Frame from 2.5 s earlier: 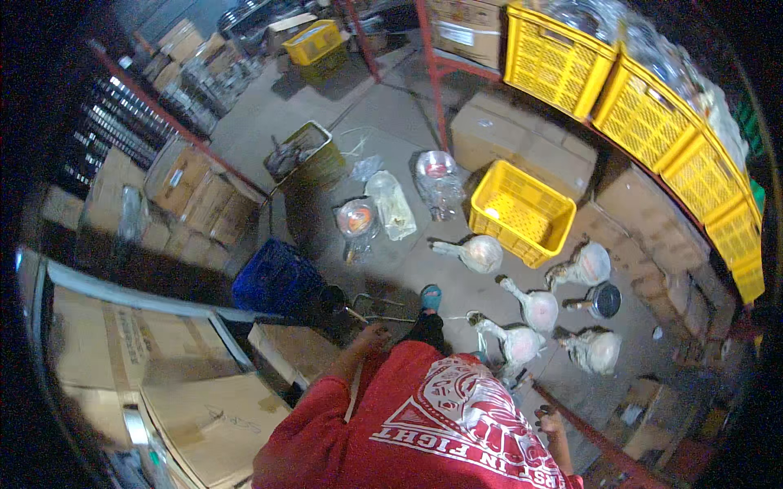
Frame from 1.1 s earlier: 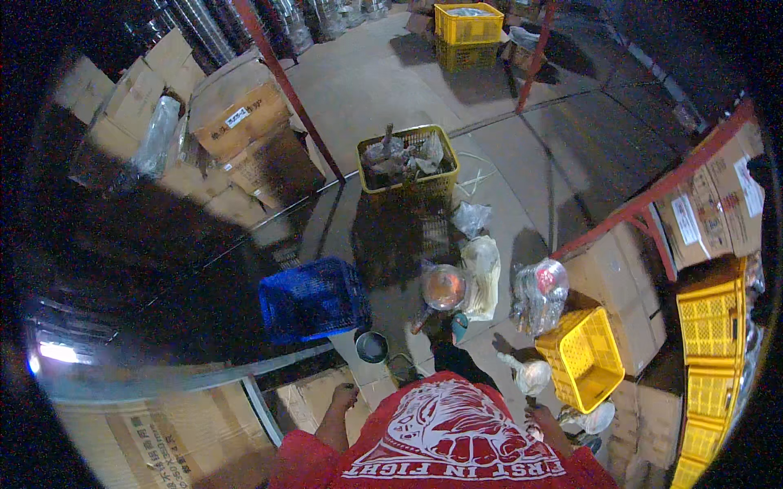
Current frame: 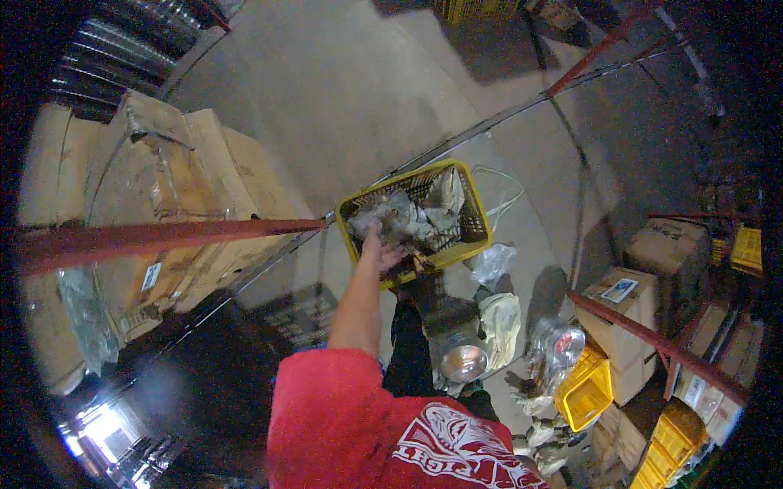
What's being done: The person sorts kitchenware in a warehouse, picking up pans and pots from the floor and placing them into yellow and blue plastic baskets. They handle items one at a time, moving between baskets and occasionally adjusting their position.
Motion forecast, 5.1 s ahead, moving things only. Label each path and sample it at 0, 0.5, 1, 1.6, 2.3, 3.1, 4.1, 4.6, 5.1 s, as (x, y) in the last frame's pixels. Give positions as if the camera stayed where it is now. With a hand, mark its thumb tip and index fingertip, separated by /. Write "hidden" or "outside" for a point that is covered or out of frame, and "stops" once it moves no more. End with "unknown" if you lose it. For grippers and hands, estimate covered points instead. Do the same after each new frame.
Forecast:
steel pan in clear plastic, orange label: (380, 216) (377, 217) (443, 226) (586, 326) (588, 353) (603, 369) (553, 358) (499, 374) (437, 398)
left hand: (369, 224)/(390, 235) (390, 228)/(396, 232) (431, 330)/(431, 317) (497, 418)/(507, 401) (492, 420)/(501, 398) (517, 413)/(511, 407) (496, 368)/(479, 376) (440, 392)/(438, 376) (380, 293)/(377, 282)
right hand: (514, 450)/(512, 449) (503, 444)/(501, 443) (495, 366)/(496, 356) (531, 376)/(517, 363) (516, 382)/(510, 365) (546, 392)/(541, 375) (514, 366)/(505, 355) (469, 376)/(463, 371) (428, 417)/(414, 422)

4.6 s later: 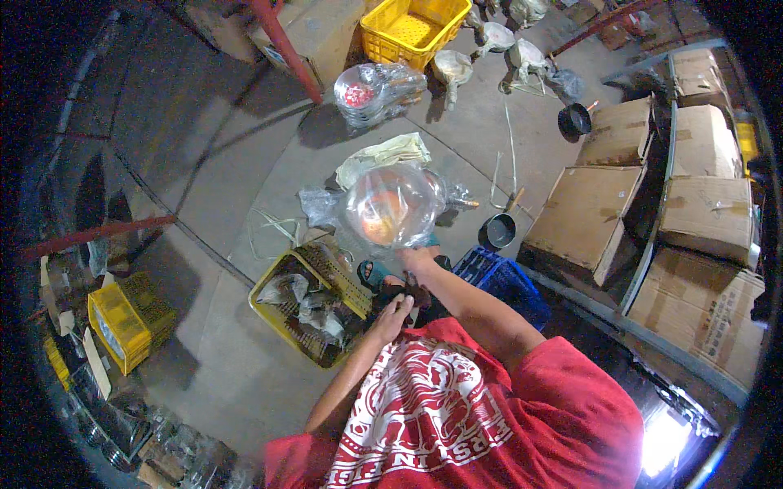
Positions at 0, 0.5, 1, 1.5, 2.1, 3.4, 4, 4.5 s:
steel pan in clear plastic, orange label: (391, 205) (461, 213) (432, 191) (428, 202) (421, 204) (422, 193) (432, 197) (454, 183)
left hand: (407, 301)/(401, 295) (363, 341)/(359, 340) (398, 373)/(391, 372) (390, 366)/(382, 363) (385, 363)/(376, 359) (393, 284)/(378, 280) (403, 290)/(391, 286) (375, 304)/(367, 303)
right hand: (395, 255)/(399, 253) (481, 237)/(496, 242) (457, 214)/(466, 218) (448, 227)/(453, 223) (435, 222)/(439, 218) (447, 209)/(452, 204) (453, 203)/(461, 202) (469, 195)/(473, 192)

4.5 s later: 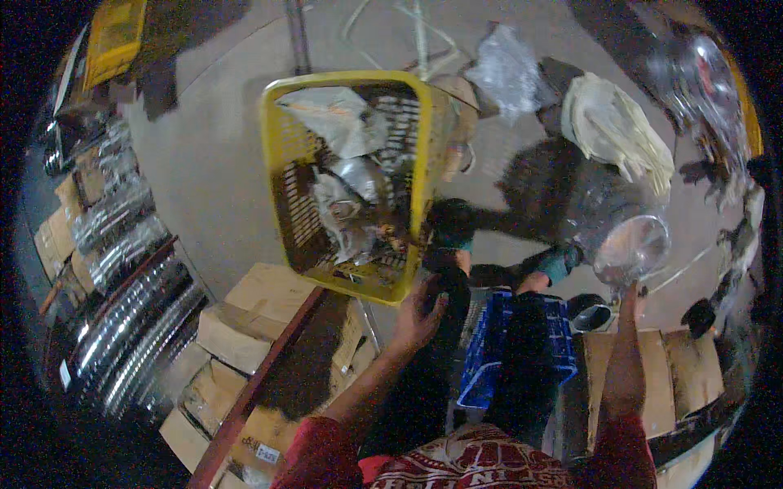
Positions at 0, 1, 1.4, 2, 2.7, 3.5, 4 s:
steel pan in torn white bag: (344, 208) (312, 263) (740, 352) hidden hidden hidden (725, 405)
left hand: (441, 295)/(430, 274) (397, 400)/(399, 391) (400, 470)/(392, 457) unknown
right hand: (626, 279)/(629, 278) (444, 327)/(440, 318) (577, 438)/(553, 400) unknown

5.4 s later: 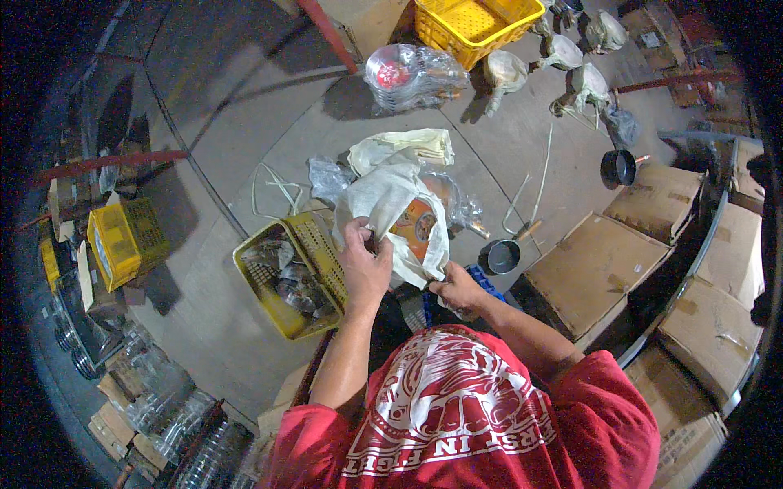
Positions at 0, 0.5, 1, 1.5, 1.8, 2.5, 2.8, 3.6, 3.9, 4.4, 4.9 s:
steel pan in torn white bag: (391, 220) (394, 240) (437, 211) (433, 201) (436, 202) (439, 200) (443, 196) (443, 196) (443, 196) (443, 196) hidden
unwrapped steel saucepan, orange label: (298, 295) (298, 295) (298, 295) (298, 295) (298, 295) (298, 295) (298, 295) (297, 304) (295, 269) (420, 235) (437, 205)
left hand: (383, 238)/(364, 221) (386, 247)/(370, 228) (411, 199)/(400, 195) (406, 195)/(403, 187) (412, 203)/(400, 192) (363, 296)/(360, 291) (367, 293)/(366, 291) (331, 311)/(322, 313) (336, 307)/(319, 305) (390, 270)/(365, 259) (409, 214)/(402, 198)
right hand: (431, 286)/(430, 271) (436, 294)/(435, 282) (471, 243)/(474, 234) (468, 233)/(473, 215) (475, 232)/(478, 214) (469, 226)/(483, 207) (475, 215)/(490, 200) (448, 262)/(450, 262) (354, 286)/(359, 281) (437, 258)/(439, 254) (467, 221)/(475, 206)

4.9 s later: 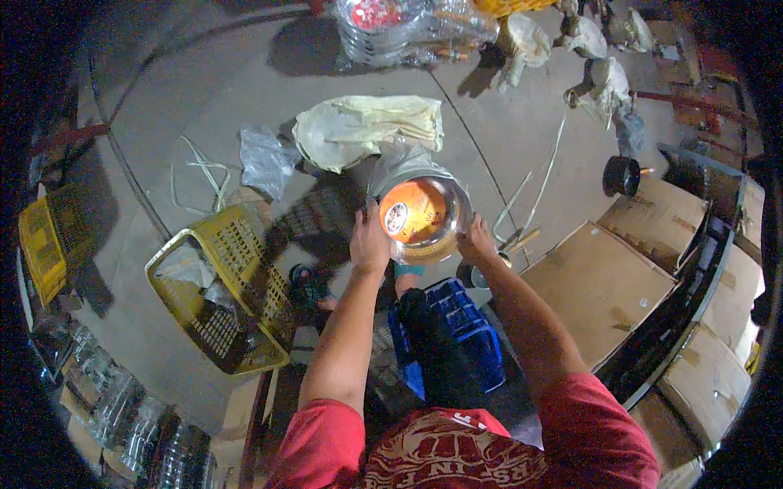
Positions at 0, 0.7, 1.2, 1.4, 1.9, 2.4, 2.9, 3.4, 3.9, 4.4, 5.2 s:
wooden-handled pan in clear plastic, red label: (222, 294) (222, 294) (224, 307) (220, 308) (195, 309) (235, 271) (264, 254) (427, 274) (435, 226) (428, 224) (396, 241)
left hand: (381, 226)/(371, 201) (364, 257)/(340, 242) (243, 306)/(257, 300) (252, 306)/(262, 303) (277, 356)/(265, 353) (324, 348)/(306, 339) (362, 343)/(343, 330) (381, 280)/(363, 252) (383, 227)/(375, 214) (387, 223)/(380, 215) (274, 312)/(266, 311)
right hand: (460, 235)/(471, 215) (476, 240)/(494, 217) (368, 313)/(369, 304) (346, 320)/(348, 308) (230, 327)/(242, 321) (280, 301)/(291, 295) (308, 291)/(321, 282) (466, 279)/(466, 269) (467, 244)/(470, 237) (468, 239)/(468, 248) (309, 312)/(301, 290)

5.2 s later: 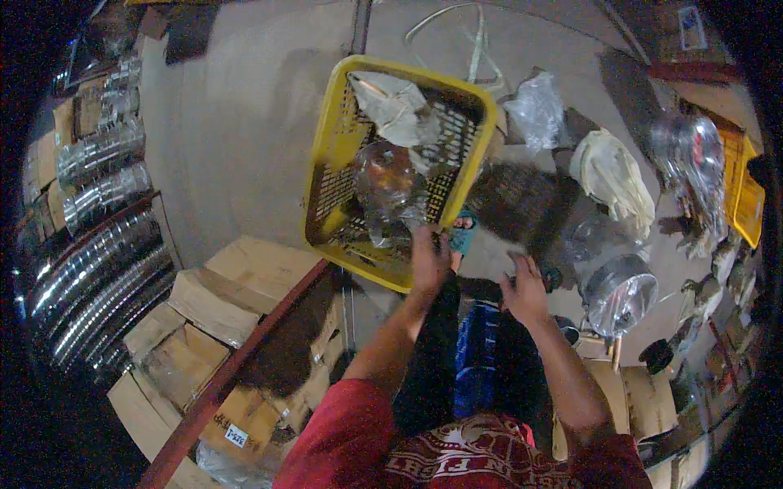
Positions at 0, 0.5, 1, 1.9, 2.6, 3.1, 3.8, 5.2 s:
steel pan in loose clear plastic, orange label: (388, 176) (389, 176) (390, 179) (593, 296) (612, 303) (634, 313) stops
pan wrapped in white bag: (394, 108) (394, 108) (394, 108) (394, 108) (394, 108) (394, 108) (394, 107) (457, 439)
left hand: (446, 239)/(434, 228) (394, 220)/(373, 227) (421, 226)/(419, 230) (564, 330)/(559, 291) (599, 286)/(605, 263) (537, 287)/(526, 258) (395, 105)/(385, 109) (488, 473)/(510, 464)
right hand: (503, 278)/(513, 254) (445, 244)/(444, 210) (443, 247)/(445, 213) (615, 319)/(615, 314) (621, 315)/(623, 318) (586, 280)/(607, 253) (465, 168)/(504, 142) (495, 379)/(467, 380)

